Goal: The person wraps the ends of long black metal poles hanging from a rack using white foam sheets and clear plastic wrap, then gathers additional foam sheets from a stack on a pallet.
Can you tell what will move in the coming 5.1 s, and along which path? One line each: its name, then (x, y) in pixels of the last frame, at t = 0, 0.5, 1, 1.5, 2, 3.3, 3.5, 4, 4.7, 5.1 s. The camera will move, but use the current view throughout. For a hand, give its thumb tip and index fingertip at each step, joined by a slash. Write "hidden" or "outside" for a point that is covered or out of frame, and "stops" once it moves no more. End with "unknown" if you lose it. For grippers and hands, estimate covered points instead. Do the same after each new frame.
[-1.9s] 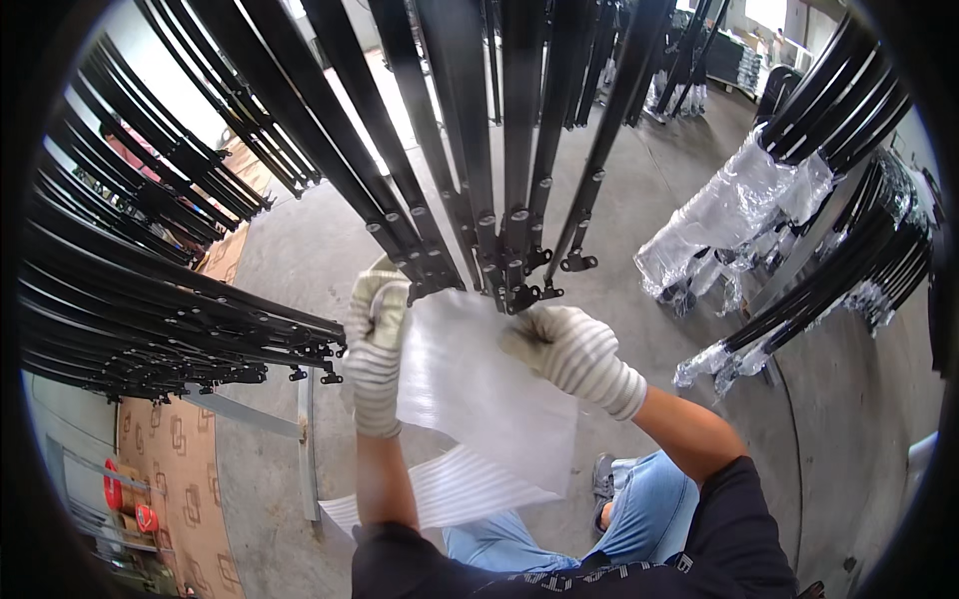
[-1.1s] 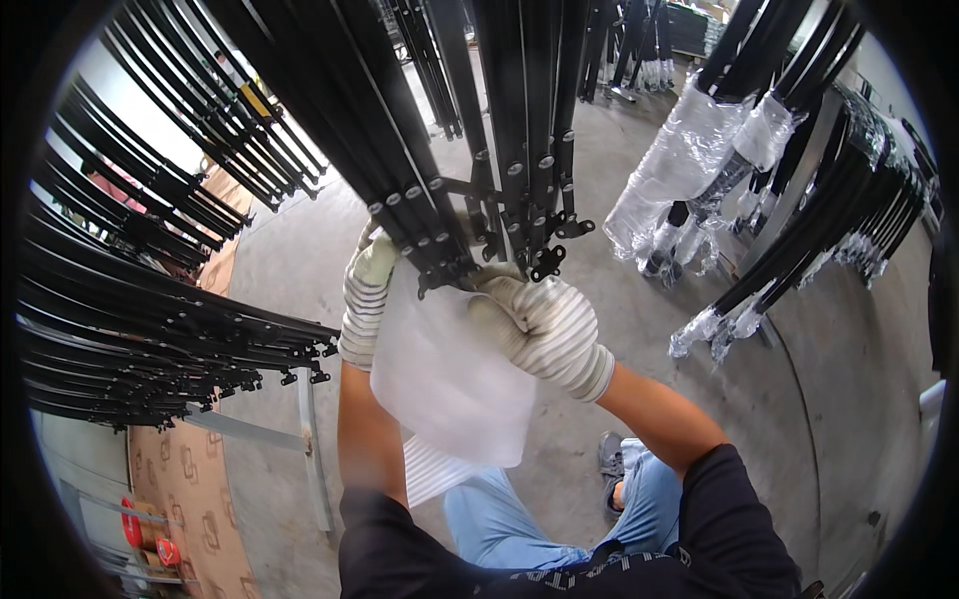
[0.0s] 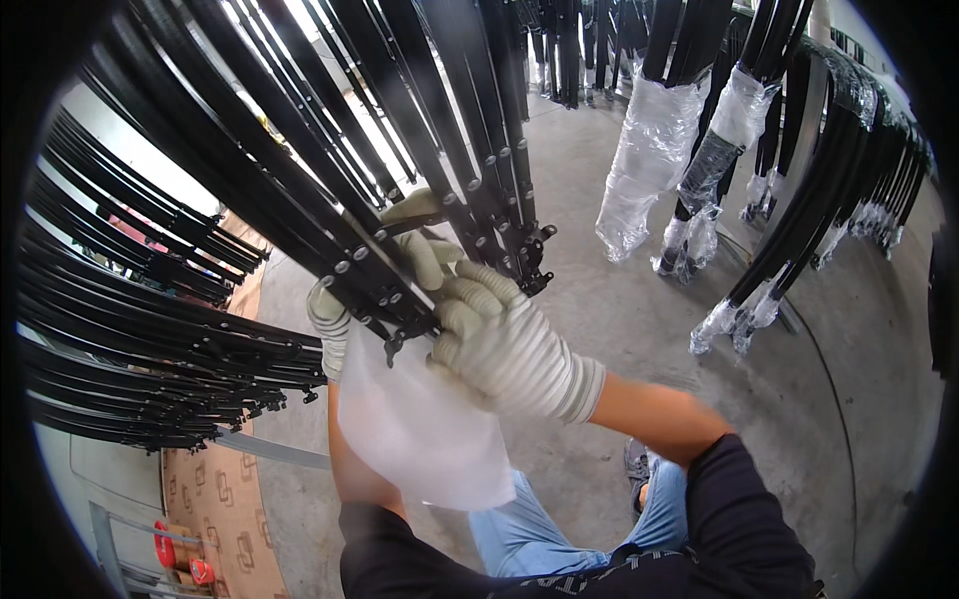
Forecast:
white foam sheet: (420, 427) (467, 396) (472, 385) (458, 366) (475, 350) (464, 370) (457, 370) (415, 347) (393, 377) (423, 384)
bundle of black metal poles: (285, 172) (299, 132) (317, 128) (329, 128) (323, 123) (292, 194) (289, 193) (258, 191) (237, 197) (190, 223)
left hand: (329, 290)/(419, 221) (362, 240)/(442, 195) (366, 230)/(455, 189) (368, 225)/(443, 193) (376, 227)/(432, 188) (366, 314)/(368, 283) (320, 299)/(317, 279) (253, 272)/(264, 254) (285, 293)/(288, 283) (238, 324)/(284, 279)
right hand: (447, 353)/(444, 332) (488, 247)/(533, 253) (521, 269)/(535, 260) (518, 290)/(525, 266) (539, 280)/(539, 270) (446, 291)/(460, 292) (445, 268)/(449, 278) (430, 251)/(429, 254) (416, 292)/(403, 294) (357, 279)/(364, 273)

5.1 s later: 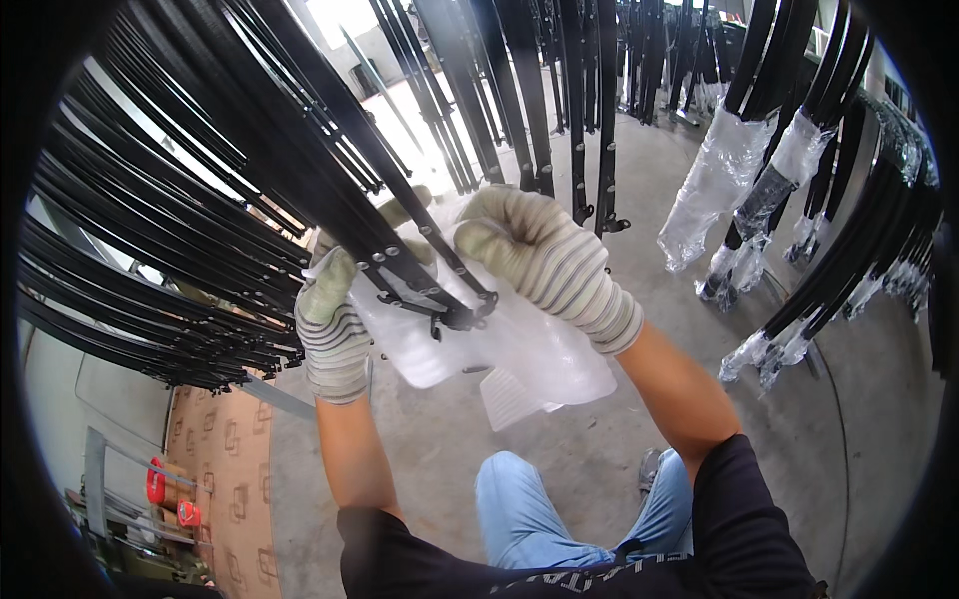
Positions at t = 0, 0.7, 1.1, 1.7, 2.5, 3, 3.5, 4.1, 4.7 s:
white foam sheet: (502, 344) (499, 341) (528, 362) (552, 363) (562, 371) (591, 339) (569, 351) (587, 366) (581, 391)
bundle of black metal poles: (292, 157) (310, 148) (314, 142) (338, 123) (353, 128) (343, 128) (359, 147) (387, 118) (414, 114)
left hand: (334, 258)/(385, 226) (371, 249)/(420, 223) (394, 240)/(441, 233) (419, 213)/(490, 229) (408, 212)/(466, 228) (378, 214)/(450, 196) (364, 282)/(373, 272) (509, 220)/(441, 179) (517, 229)/(511, 205)
right hand: (456, 238)/(458, 236) (507, 240)/(530, 221) (496, 223)/(519, 216) (534, 240)/(535, 232) (553, 297)/(540, 273) (547, 216)/(525, 208) (502, 223)/(518, 223) (521, 211)/(520, 194) (514, 276)/(520, 247)

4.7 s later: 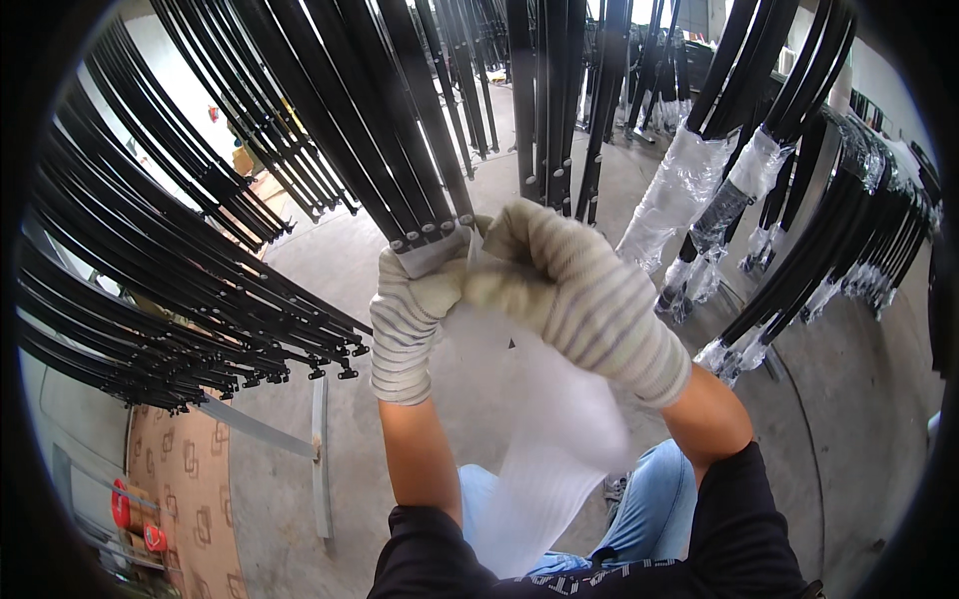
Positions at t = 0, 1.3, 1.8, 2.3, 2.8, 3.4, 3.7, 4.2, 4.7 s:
white foam sheet: (547, 404) (397, 427) (436, 361) (410, 383) (439, 353) (448, 259) (540, 326) (558, 384) (568, 345)
bundle of black metal poles: (382, 127) (438, 108) (420, 119) (318, 135) (355, 127) (363, 99) (334, 102) (251, 135) (298, 117)
left hand: (479, 246)/(473, 221) (477, 259)/(468, 225) (477, 263)/(461, 224) (461, 275)/(445, 227) (426, 417)/(373, 377) (546, 334)/(534, 264) (513, 269)/(521, 253) (440, 263)/(438, 250) (487, 280)/(478, 279)
right hand: (479, 292)/(484, 263) (334, 328)/(343, 231) (609, 213)/(591, 175) (451, 248)/(419, 235) (510, 275)/(516, 267) (564, 403)/(580, 379) (583, 413)/(585, 374) (656, 438)/(630, 423) (535, 343)/(528, 295)

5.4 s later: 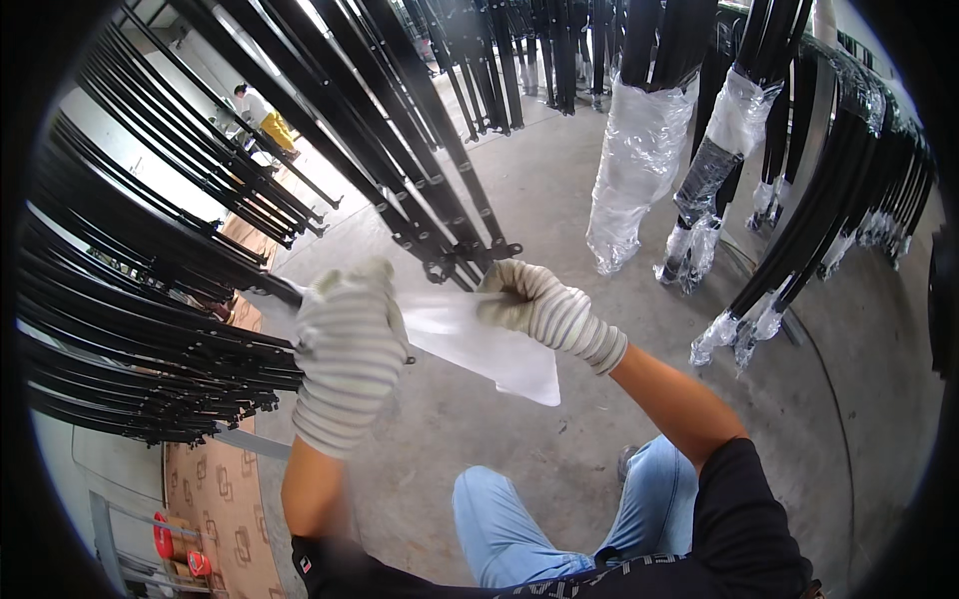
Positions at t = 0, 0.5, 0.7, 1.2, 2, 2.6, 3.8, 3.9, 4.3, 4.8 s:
white foam sheet: (477, 341) (530, 292) (542, 296) (587, 290) (558, 331) (543, 332) (561, 358) (568, 361) (584, 341) (510, 400)
bundle of black metal poles: (165, 232) (421, 78) (422, 79) (381, 88) (357, 99) (319, 106) (340, 104) (338, 104) (342, 118) (296, 135)
left hand: (390, 281)/(377, 272) (473, 137)/(554, 111) (458, 143)/(543, 106) (418, 140)/(465, 120) (421, 195)/(417, 152) (439, 193)/(446, 170) (355, 234)/(348, 205) (386, 252)/(378, 223) (519, 298)/(516, 258) (558, 438)/(456, 338)
right hand: (481, 314)/(487, 303) (555, 254)/(560, 242) (558, 227)/(560, 218) (543, 151)/(541, 145) (539, 176)/(513, 183) (495, 242)/(479, 221) (451, 161)/(459, 178) (440, 168)/(451, 182) (441, 163)/(444, 159) (423, 232)/(430, 192)

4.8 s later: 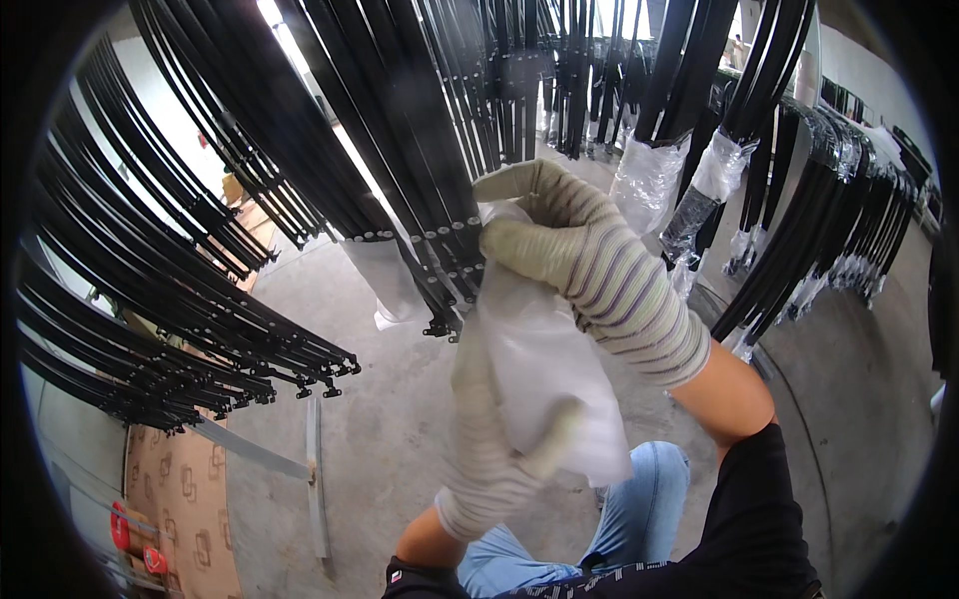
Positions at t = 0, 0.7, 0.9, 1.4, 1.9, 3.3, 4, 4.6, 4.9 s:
white foam sheet: (547, 367) (409, 339) (420, 335) (409, 334) (431, 331) (470, 285) (549, 294) (553, 324) (535, 301)
bundle of black metal poles: (390, 127) (344, 130) (354, 127) (369, 139) (367, 149) (416, 103) (409, 99) (485, 97) (468, 86)
left hand: (576, 410)/(495, 320) (349, 337)/(343, 305) (360, 321)/(361, 296) (319, 313)/(347, 276) (437, 358)/(322, 301) (463, 156)/(474, 130) (443, 158)/(461, 130) (504, 183)/(557, 106) (464, 179)/(588, 78)
right hand: (494, 224)/(487, 199) (396, 243)/(403, 214) (395, 252)/(390, 224) (412, 187)/(377, 211) (392, 211)/(393, 219) (500, 225)/(507, 199) (572, 243)/(552, 188) (549, 358)/(549, 316) (553, 390)/(570, 363)

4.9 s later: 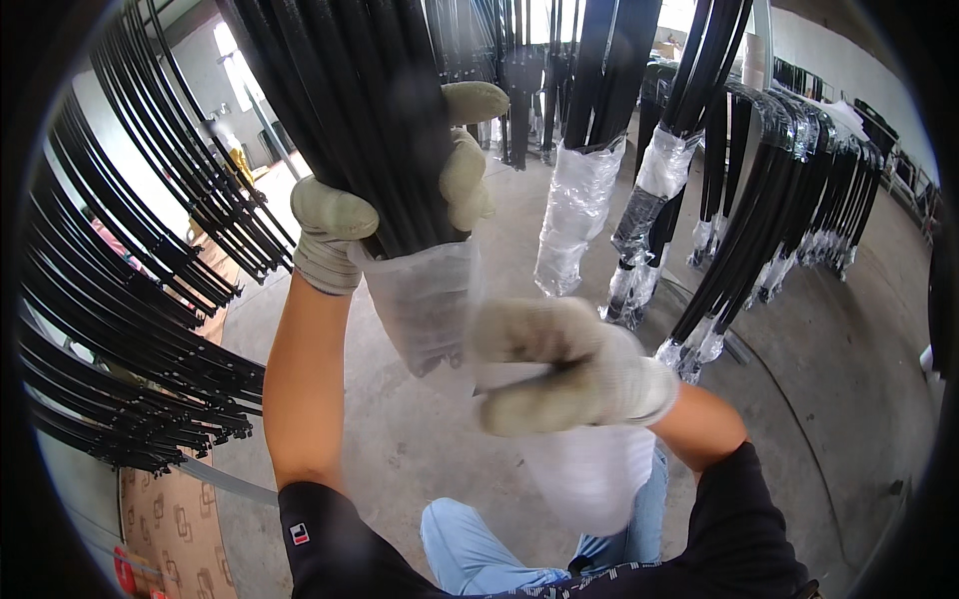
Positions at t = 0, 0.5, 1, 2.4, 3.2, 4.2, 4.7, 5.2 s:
white foam sheet: (457, 329) (452, 333) (401, 304) (412, 313) (456, 322) (493, 326) (443, 309) (456, 292)
bundle of black metal poles: (367, 127) (384, 137) (340, 140) (356, 142) (347, 134) (337, 144) (376, 138) (403, 118)
left hand: (369, 222)/(494, 97) (416, 217)/(478, 117) (402, 340)/(338, 260) (413, 263)/(414, 240) (413, 356)/(370, 301) (425, 356)/(420, 314) (435, 369)/(441, 300) (437, 316)/(438, 285)
right hand: (484, 414)/(497, 388) (390, 422)/(392, 377) (354, 389)/(353, 354) (511, 270)/(437, 291) (596, 424)/(554, 394) (662, 444)/(644, 382) (379, 406)/(367, 384) (534, 317)/(574, 206)

